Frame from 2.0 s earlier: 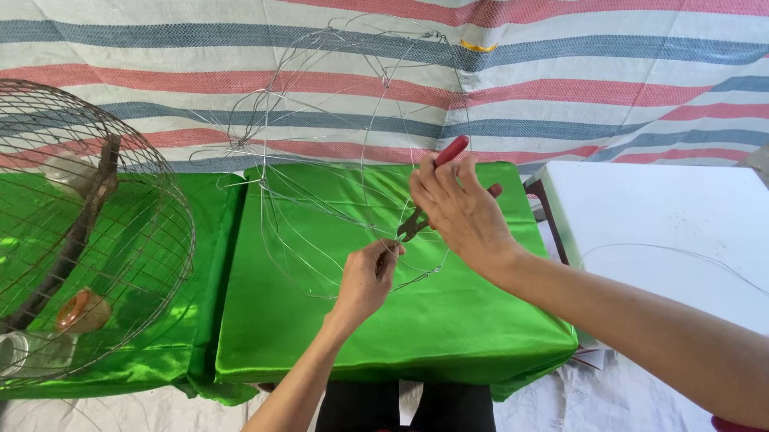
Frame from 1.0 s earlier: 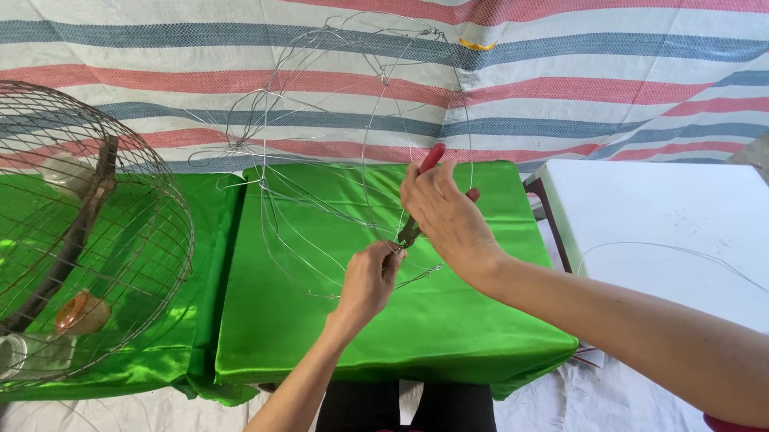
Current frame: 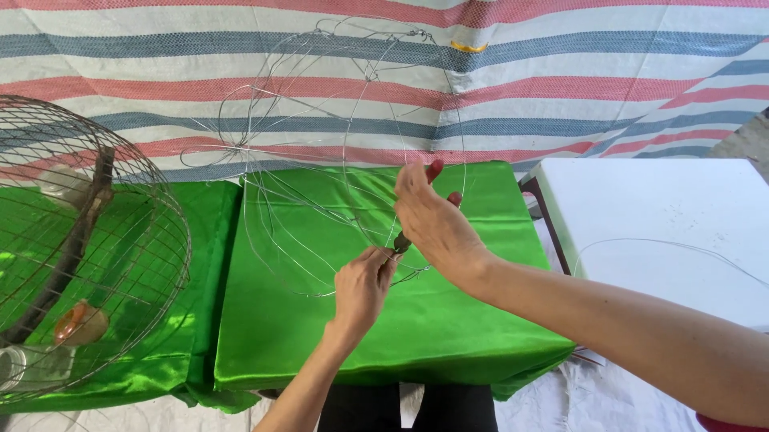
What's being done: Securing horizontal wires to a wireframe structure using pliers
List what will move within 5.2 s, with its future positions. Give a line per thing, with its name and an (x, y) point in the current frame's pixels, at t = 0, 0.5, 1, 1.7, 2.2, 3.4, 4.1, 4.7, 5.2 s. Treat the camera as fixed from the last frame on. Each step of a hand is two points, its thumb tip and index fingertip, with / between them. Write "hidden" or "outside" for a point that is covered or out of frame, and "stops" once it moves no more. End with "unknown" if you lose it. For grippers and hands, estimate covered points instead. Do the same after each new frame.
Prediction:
red-handled pliers: (421, 209) (422, 217) (421, 216) (420, 214) (415, 214) (418, 216) (437, 222) (446, 228) (452, 233)
right hand: (439, 214)/(454, 204) (447, 217)/(444, 209) (446, 215)/(453, 217) (453, 211)/(450, 205) (446, 214)/(433, 205) (450, 220)/(446, 215) (471, 224)/(445, 208) (474, 229)/(463, 225) (452, 241)/(471, 238)

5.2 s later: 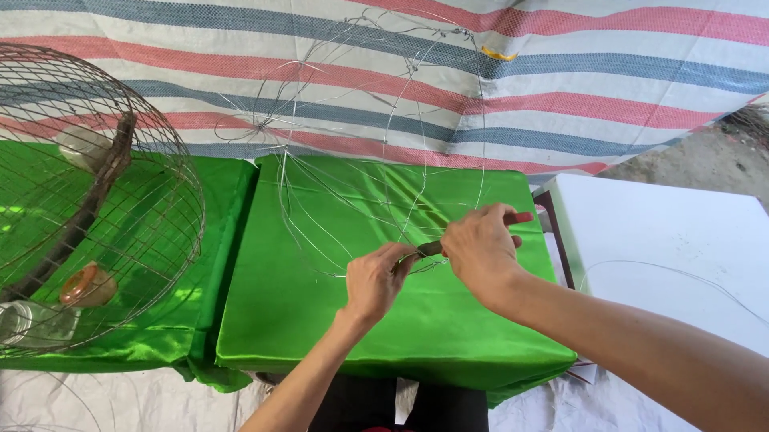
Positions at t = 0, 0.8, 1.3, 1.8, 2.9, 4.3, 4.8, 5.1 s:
red-handled pliers: (471, 238) (473, 223) (484, 229) (474, 252) (471, 256) (459, 257) (453, 261) (460, 264)
left hand: (410, 256)/(414, 256) (402, 252)/(410, 243) (406, 243)/(417, 231) (413, 242)/(421, 225) (408, 239)/(417, 225) (415, 239)/(420, 227) (410, 242)/(415, 225) (408, 241)/(421, 232)
right hand: (470, 245)/(489, 245) (466, 239)/(471, 212) (500, 240)/(485, 232) (471, 256)/(471, 265) (462, 258)/(465, 272) (453, 264)/(451, 280) (443, 260)/(443, 284) (448, 268)/(452, 284)

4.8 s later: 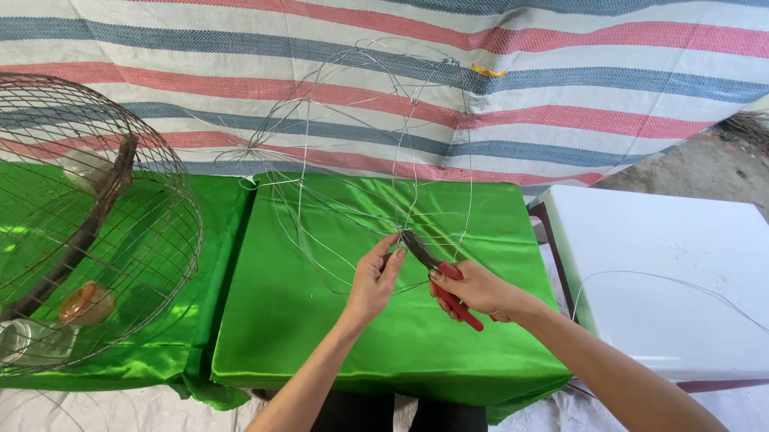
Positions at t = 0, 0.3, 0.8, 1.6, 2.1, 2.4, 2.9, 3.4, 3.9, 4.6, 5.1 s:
red-handled pliers: (443, 274) (451, 277) (461, 283) (460, 268) (475, 269) (478, 274) (481, 275) (468, 276) (469, 283) (473, 286) (488, 273)
left hand: (401, 255)/(407, 238) (399, 255)/(412, 245) (406, 262)/(417, 248) (403, 250)/(417, 256) (419, 256)/(429, 263) (422, 260)/(434, 267) (427, 265)/(437, 271) (416, 259)/(426, 258) (414, 258)/(427, 259) (414, 262)/(426, 267) (412, 260)/(425, 252)
right hand: (433, 273)/(434, 297) (438, 281)/(444, 297) (446, 285)/(451, 299) (455, 279)/(459, 285) (469, 281)/(480, 289) (469, 284)/(483, 293) (471, 285)/(487, 300) (457, 285)/(465, 302) (457, 285)/(456, 303) (454, 288)/(453, 306) (476, 287)/(483, 296)

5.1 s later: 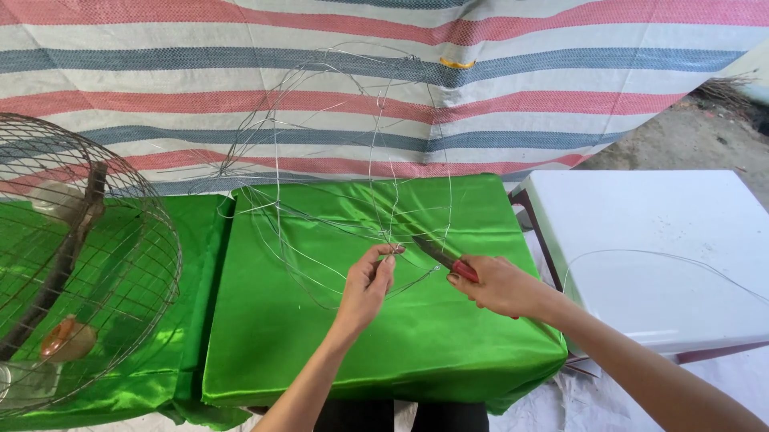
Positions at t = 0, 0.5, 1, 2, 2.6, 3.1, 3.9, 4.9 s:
red-handled pliers: (461, 269) (597, 269) (621, 296) (612, 303) stops
silver wire cage frame: (341, 175) (348, 172) (358, 172) (338, 173) (327, 174) (323, 169) (329, 169) (330, 176)
left hand: (390, 262)/(401, 252) (385, 261)/(398, 252) (388, 257)/(401, 253) (379, 262)/(400, 245) (291, 291)/(280, 265) (330, 282)/(337, 286) (319, 283)/(328, 293) (326, 291)/(331, 300)
right hand: (455, 283)/(464, 291) (574, 270)/(589, 272) (607, 296)/(623, 291) (395, 261)/(384, 234) (405, 239)/(394, 235) (408, 239)/(396, 221) (411, 241)/(400, 235) (403, 233)/(405, 250)

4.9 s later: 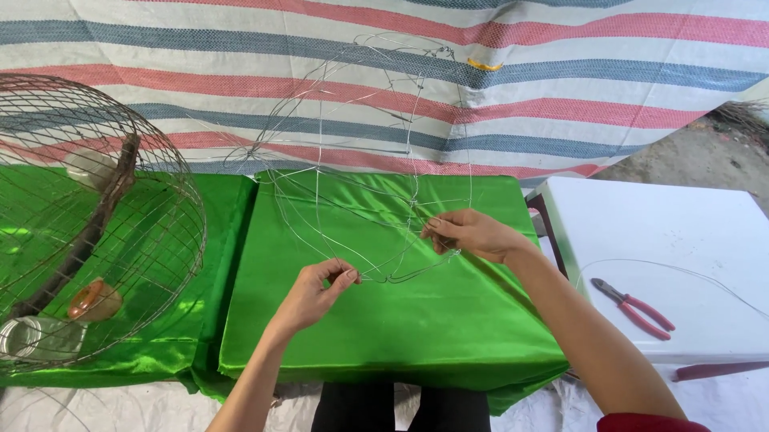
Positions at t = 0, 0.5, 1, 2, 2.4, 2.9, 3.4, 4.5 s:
left hand: (354, 272)/(357, 281) (352, 266)/(357, 277) (347, 265)/(355, 275) (354, 266)/(353, 279) (354, 264)/(353, 279) (352, 264)/(355, 278) (346, 266)/(349, 281) (413, 236)/(419, 230)
right hand: (432, 222)/(432, 239) (428, 224)/(432, 235) (429, 218)/(430, 231) (424, 230)/(435, 235) (425, 233)/(436, 237) (434, 218)/(427, 228) (433, 220)/(427, 231) (423, 225)/(420, 228)

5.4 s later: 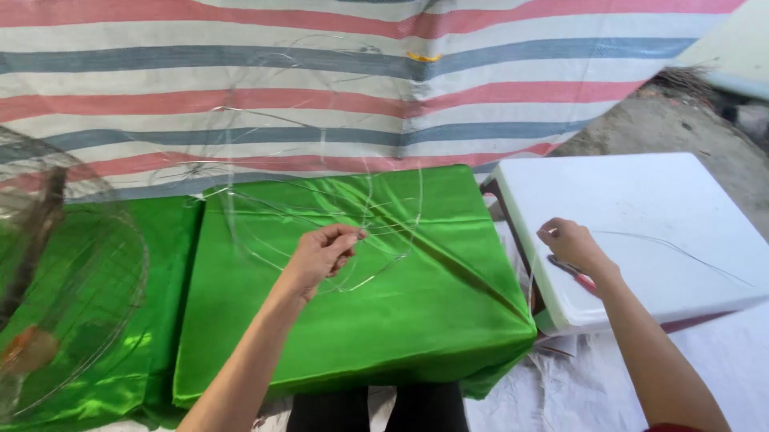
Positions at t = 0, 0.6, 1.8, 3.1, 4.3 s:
red-handled pliers: (580, 278) (595, 283) (429, 258) (421, 252) (401, 250)
left hand: (352, 240)/(358, 237) (370, 244)/(375, 241) (363, 240)/(372, 231) (380, 232)/(392, 232) (359, 231)/(373, 234)
right hand: (536, 234)/(539, 230) (588, 281)/(606, 287) (433, 272)/(433, 283) (430, 264)/(443, 277) (404, 263)/(415, 266)

